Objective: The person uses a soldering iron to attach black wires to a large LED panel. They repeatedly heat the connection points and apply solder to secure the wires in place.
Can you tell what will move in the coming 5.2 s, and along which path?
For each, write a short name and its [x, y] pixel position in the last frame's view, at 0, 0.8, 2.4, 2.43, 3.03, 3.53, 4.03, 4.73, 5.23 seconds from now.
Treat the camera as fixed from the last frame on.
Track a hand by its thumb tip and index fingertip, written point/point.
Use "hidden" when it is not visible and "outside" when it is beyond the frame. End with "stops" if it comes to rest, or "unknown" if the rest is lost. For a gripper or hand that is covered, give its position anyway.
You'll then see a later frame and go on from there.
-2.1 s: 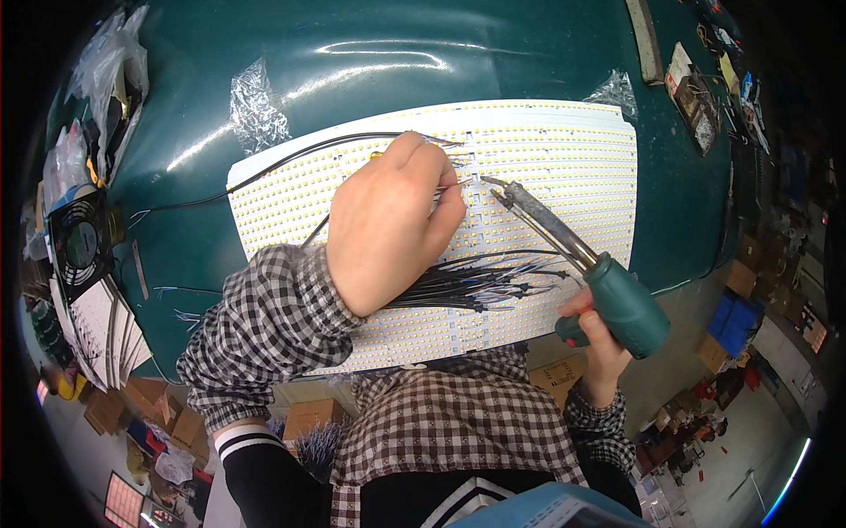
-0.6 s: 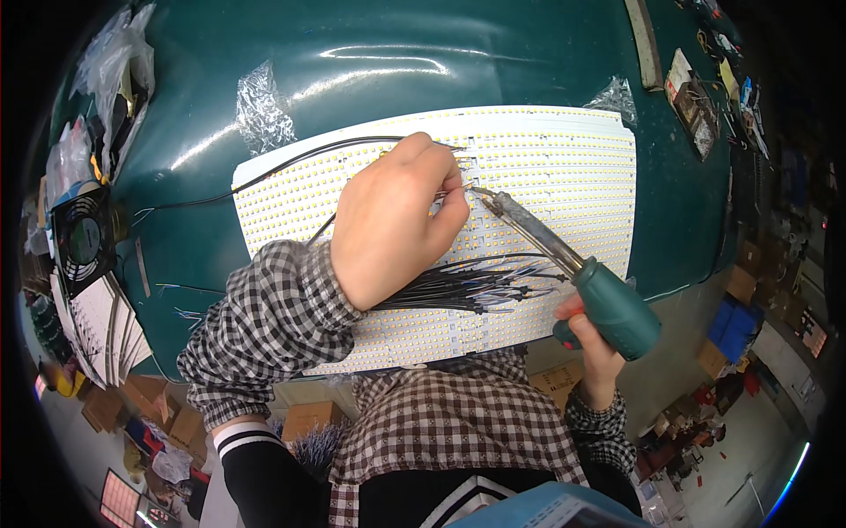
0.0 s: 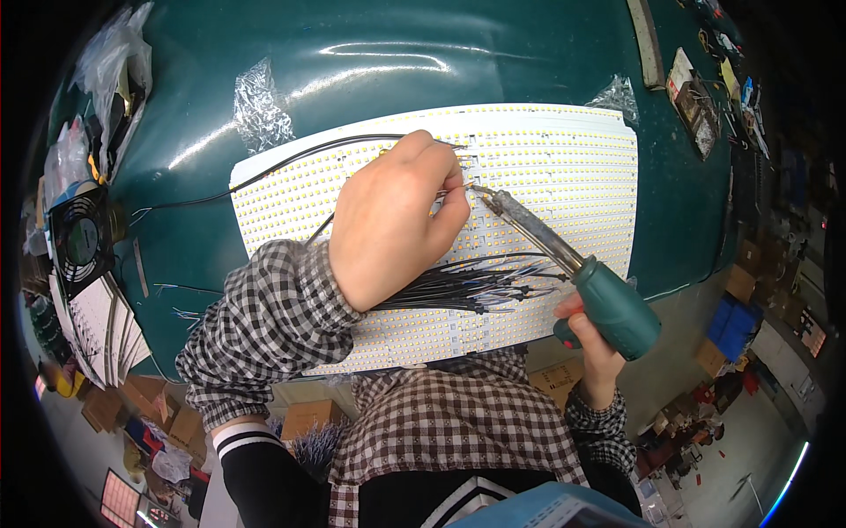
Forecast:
green soldering gun: [588, 277] [608, 272] [632, 270] [631, 270] [601, 287] [589, 286] [584, 285] [605, 284] [594, 287]
black two-core wire: [328, 219] [309, 202] stops
left hand: [451, 192]/[446, 188] [443, 207]/[444, 184] [438, 210]/[436, 206] [439, 210]/[437, 206] [441, 214]/[440, 210] [441, 214]/[440, 210] [440, 213]/[440, 210] [450, 214]/[445, 209] [449, 209]/[445, 203]
right hand: [557, 317]/[575, 292] [591, 313]/[591, 285] [618, 314]/[614, 274] [615, 315]/[613, 275] [578, 332]/[580, 309] [558, 332]/[578, 298] [554, 330]/[577, 294] [580, 329]/[586, 293] [575, 331]/[577, 302]

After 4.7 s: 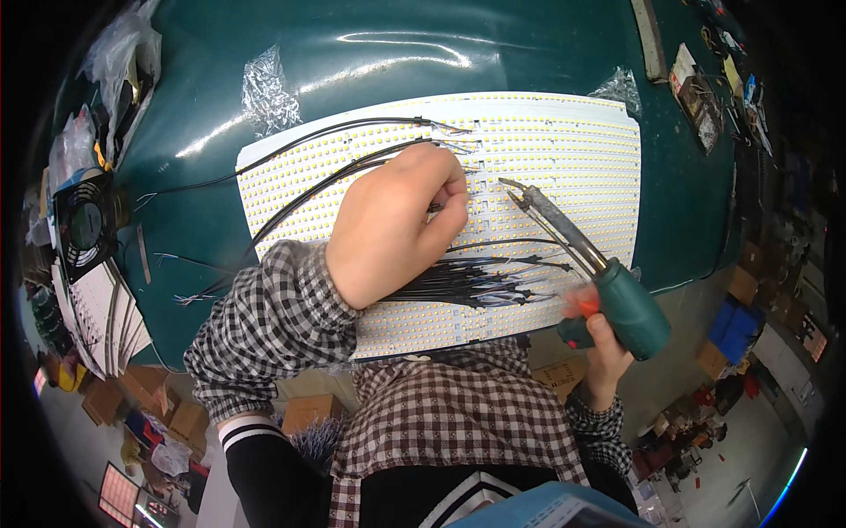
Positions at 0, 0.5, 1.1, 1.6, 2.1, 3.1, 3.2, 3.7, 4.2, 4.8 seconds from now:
green soldering gun: [609, 273] [598, 277] [593, 278] [593, 277] [601, 276] [639, 240] [638, 241] [654, 266] [653, 262] [646, 273]
black two-core wire: [334, 227] [336, 228] [336, 229] [337, 229] [337, 228] [320, 205] stops
left hand: [454, 199]/[449, 193] [453, 194]/[449, 188] [453, 196]/[449, 190] [452, 195]/[450, 190] [453, 193]/[451, 191] [460, 245]/[451, 232] [449, 240]/[437, 230] [438, 231]/[431, 221] [415, 240]/[407, 228] [430, 215]/[425, 205]
right hand: [583, 318]/[590, 283] [579, 321]/[581, 292] [562, 322]/[584, 288] [559, 322]/[581, 289] [576, 320]/[580, 293] [627, 271]/[628, 249] [623, 275]/[625, 253] [634, 308]/[635, 273] [640, 308]/[637, 266] [630, 318]/[628, 277]

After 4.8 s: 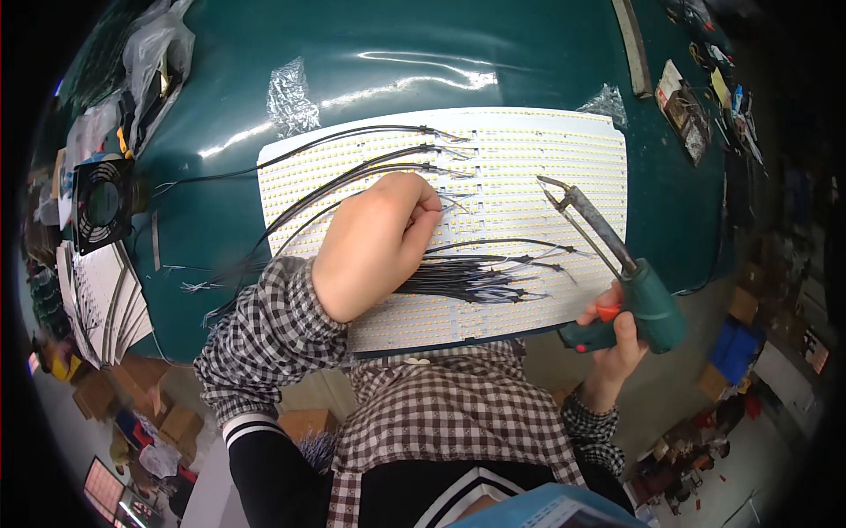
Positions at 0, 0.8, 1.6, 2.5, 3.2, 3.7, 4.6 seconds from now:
green soldering gun: [636, 273] [615, 283] [590, 293] [580, 293] [588, 292] [603, 285] [583, 291]
black two-core wire: [326, 248] [341, 242] [342, 241] hidden [341, 241] stops
left hand: [433, 215]/[429, 205] [454, 217]/[449, 211] [453, 220]/[451, 214] unknown
right hand: [621, 316]/[619, 279] [600, 327]/[597, 289] [563, 335]/[579, 302] [551, 336]/[574, 303] [571, 330]/[569, 313] [584, 327]/[583, 295] [572, 327]/[567, 314]

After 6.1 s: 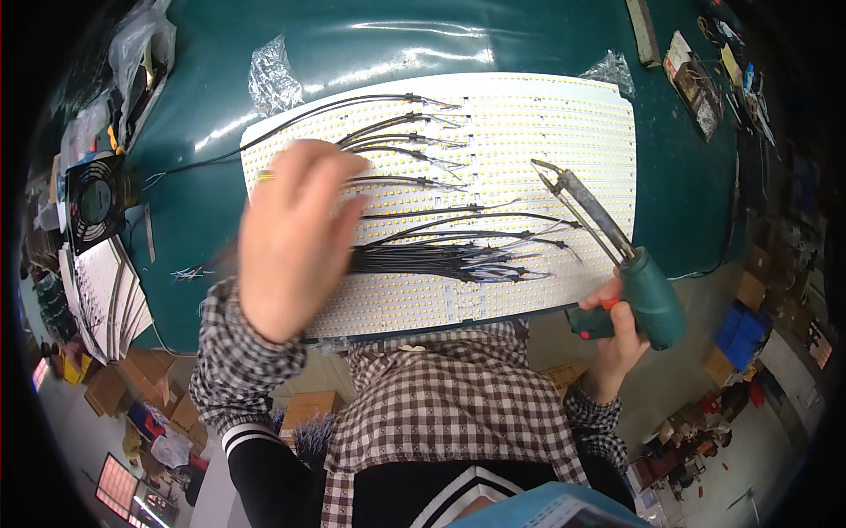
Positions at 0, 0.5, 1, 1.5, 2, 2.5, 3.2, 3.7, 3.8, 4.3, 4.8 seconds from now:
green soldering gun: [633, 261] [640, 269] [636, 270] [631, 265] [628, 266] [606, 281] [589, 284] stops
black two-core wire: [370, 218] [316, 244] [325, 225] [314, 247] [318, 219] [315, 213] stops
left hand: [356, 194]/[357, 175] [434, 236]/[431, 229] [457, 211]/[454, 197] [439, 220]/[437, 209] [451, 215]/[450, 204] [445, 204]/[442, 195] [447, 205]/[445, 196] unknown
right hand: [617, 305]/[614, 266] [623, 314]/[621, 271] [619, 316]/[618, 271] [615, 312]/[614, 270] [609, 316]/[609, 281] [581, 325]/[593, 291] [561, 327]/[578, 295] [563, 323]/[571, 298] [554, 326]/[573, 297] [556, 326]/[575, 296] [571, 323]/[572, 300]

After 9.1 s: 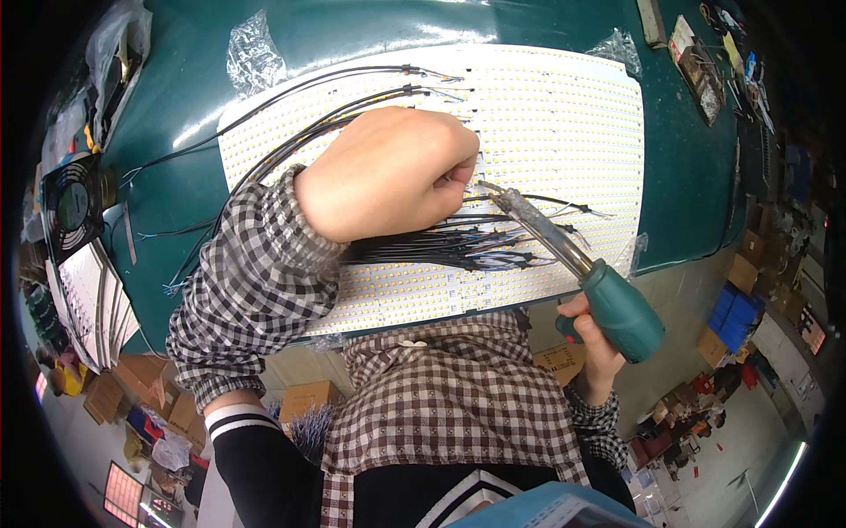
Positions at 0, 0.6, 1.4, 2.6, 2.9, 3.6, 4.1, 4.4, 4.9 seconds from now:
green soldering gun: [598, 273] [693, 251] [740, 194] [750, 195] [744, 181] [749, 190] [750, 191] [767, 219] [735, 234]
black two-core wire: hidden [300, 201] [299, 177] [298, 174] [297, 174] [293, 180] [294, 178] [291, 183] [264, 205]
right hand: [562, 320]/[577, 288] [698, 274]/[672, 255] [739, 198]/[725, 190] [740, 208]/[742, 193] [745, 192]/[731, 182] [735, 200]/[734, 196] [743, 198]/[733, 193] [758, 227]/[750, 213] [731, 252]/[715, 231]

